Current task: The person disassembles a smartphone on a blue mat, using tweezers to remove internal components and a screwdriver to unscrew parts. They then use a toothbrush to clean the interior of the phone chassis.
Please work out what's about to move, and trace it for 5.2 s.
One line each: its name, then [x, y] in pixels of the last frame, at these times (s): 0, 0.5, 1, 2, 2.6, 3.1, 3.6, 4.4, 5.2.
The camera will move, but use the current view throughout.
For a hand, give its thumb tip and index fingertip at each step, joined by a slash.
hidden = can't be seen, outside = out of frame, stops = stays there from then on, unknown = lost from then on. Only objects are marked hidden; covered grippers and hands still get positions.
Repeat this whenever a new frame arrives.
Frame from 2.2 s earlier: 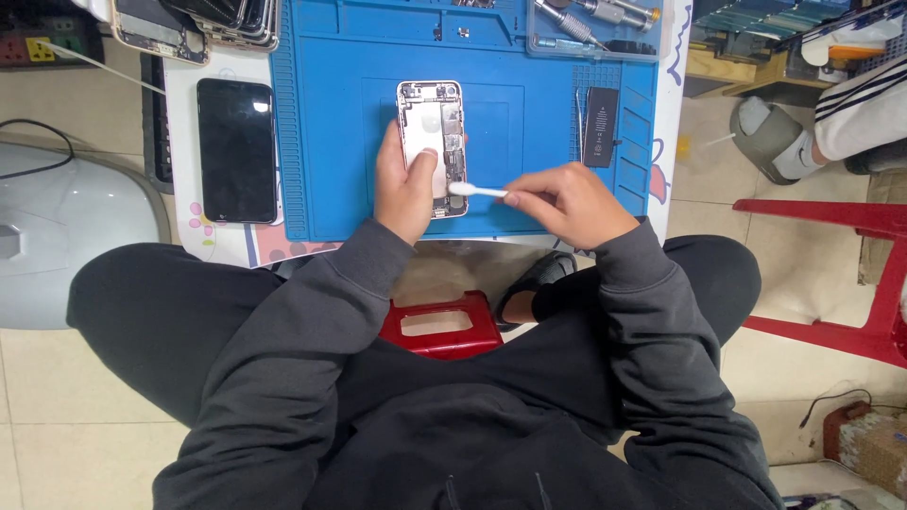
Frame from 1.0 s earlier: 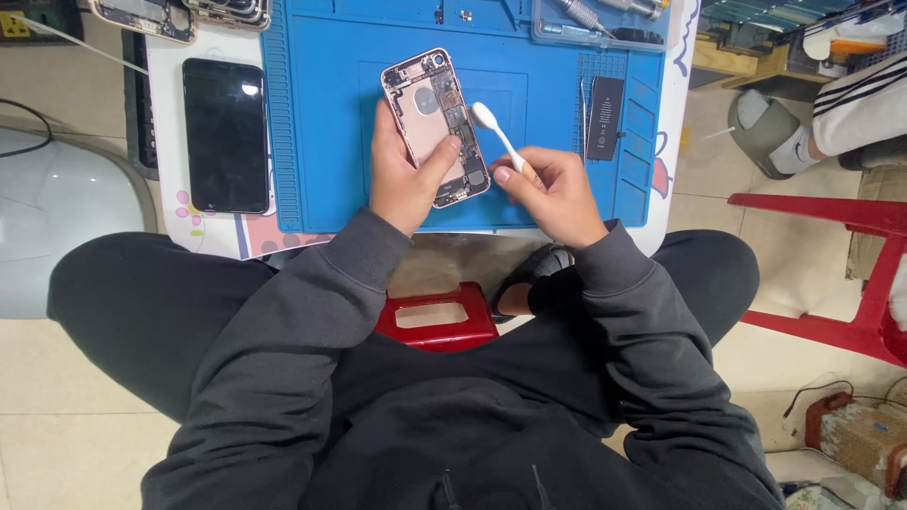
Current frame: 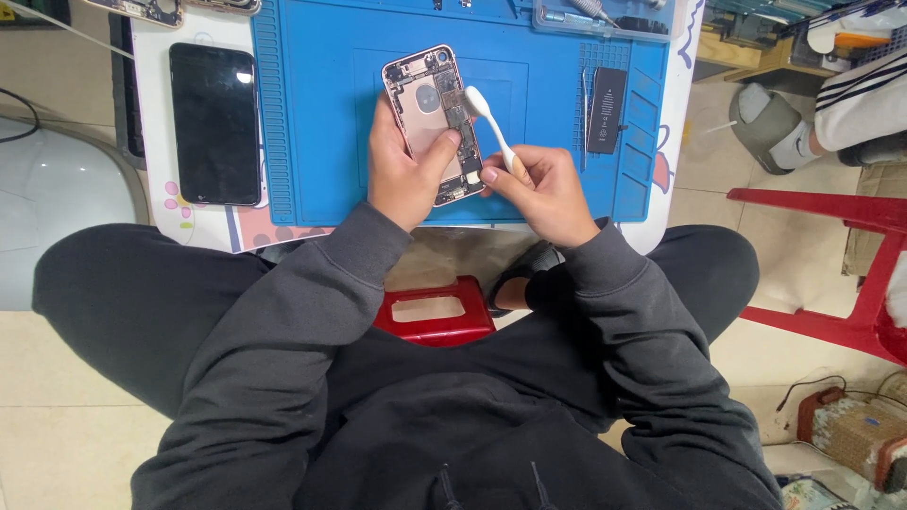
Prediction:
rose gold phone chassis: [432, 125] [434, 125] [437, 123] [428, 121] [428, 128] [456, 154] [467, 168] [468, 166] [440, 148]
white toothbrush: [497, 132] [497, 129] [509, 125] [486, 148] [506, 152] [513, 134] [524, 127] [516, 117] [620, 77]
left hand: [453, 131]/[430, 88] [454, 133]/[427, 91] [460, 129]/[430, 87] [422, 110]/[406, 81] [429, 117]/[399, 79] [460, 137]/[450, 108] [471, 151]/[469, 126] [477, 153]/[474, 114] [429, 98]/[449, 121]
right hand: [483, 171]/[482, 176] [484, 170]/[482, 175] [486, 173]/[494, 170] [511, 151]/[499, 149] [530, 148]/[520, 153] [537, 131]/[526, 132] [540, 127]/[529, 127] [530, 128]/[520, 131] [593, 101]/[599, 105]

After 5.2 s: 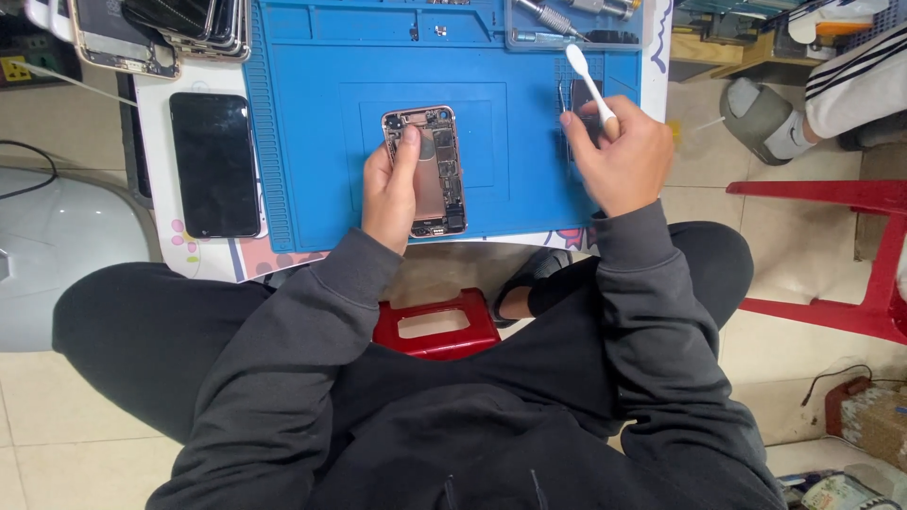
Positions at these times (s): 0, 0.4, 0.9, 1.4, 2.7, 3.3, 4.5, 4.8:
rose gold phone chassis: [427, 171] [428, 177] [428, 177] [413, 171] [436, 186] [435, 194] [452, 216] [454, 214]
white toothbrush: [594, 91] [570, 102] [563, 97] [509, 154] [511, 148] [484, 180] [513, 147] [523, 134]
metal tweezers: [564, 111] [562, 114] [490, 157] [491, 159] [301, 72] stops
left hand: [412, 126]/[433, 145] [402, 139]/[416, 169] [409, 134]/[417, 173] [388, 126]/[403, 161] [435, 148]/[436, 124] [428, 145]/[451, 127] [460, 160]/[466, 143] [455, 157]/[466, 143]
right hand: [570, 115]/[577, 118] [563, 135]/[570, 139] [540, 127]/[558, 132] [498, 184]/[514, 184] [532, 163]/[523, 164] [501, 186]/[496, 194] [536, 149]/[530, 165] [544, 140]/[535, 155]

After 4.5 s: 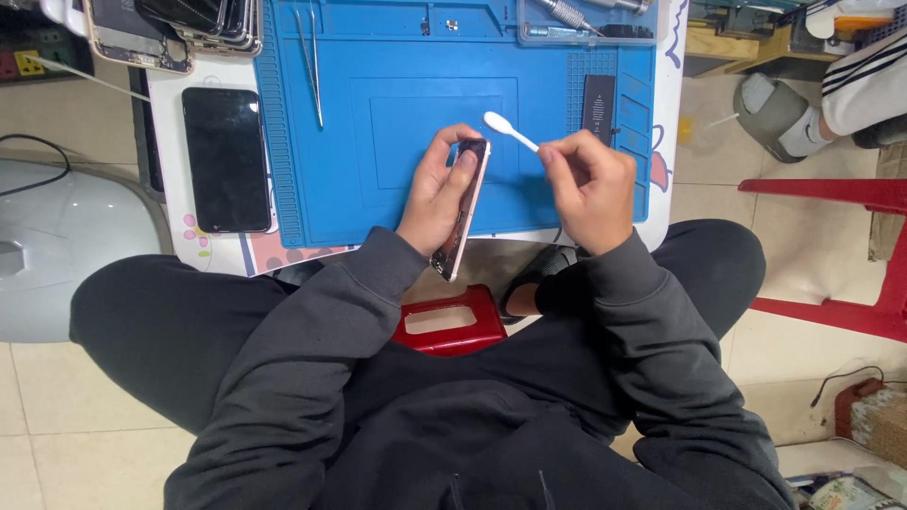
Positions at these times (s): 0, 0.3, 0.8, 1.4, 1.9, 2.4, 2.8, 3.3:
rose gold phone chassis: [462, 210] [464, 208] [428, 170] [475, 197] [468, 199] [465, 188] [455, 183] [454, 213]
white toothbrush: [524, 140] [535, 127] [552, 146] [515, 186] [510, 210] [517, 154] [512, 172] [493, 161]
left hand: [470, 153]/[477, 137] [466, 151]/[477, 136] [488, 188]/[434, 111] [493, 209]/[507, 163] [491, 213]/[511, 150] [501, 212]/[470, 153] [445, 189]/[469, 128] [425, 144]/[493, 165]
right hand: [548, 142]/[542, 159] [556, 133]/[547, 149] [556, 157]/[532, 160] [525, 187]/[510, 190] [523, 194]/[511, 199] [526, 169]/[508, 165] [524, 181]/[506, 173] [510, 174]/[504, 166]

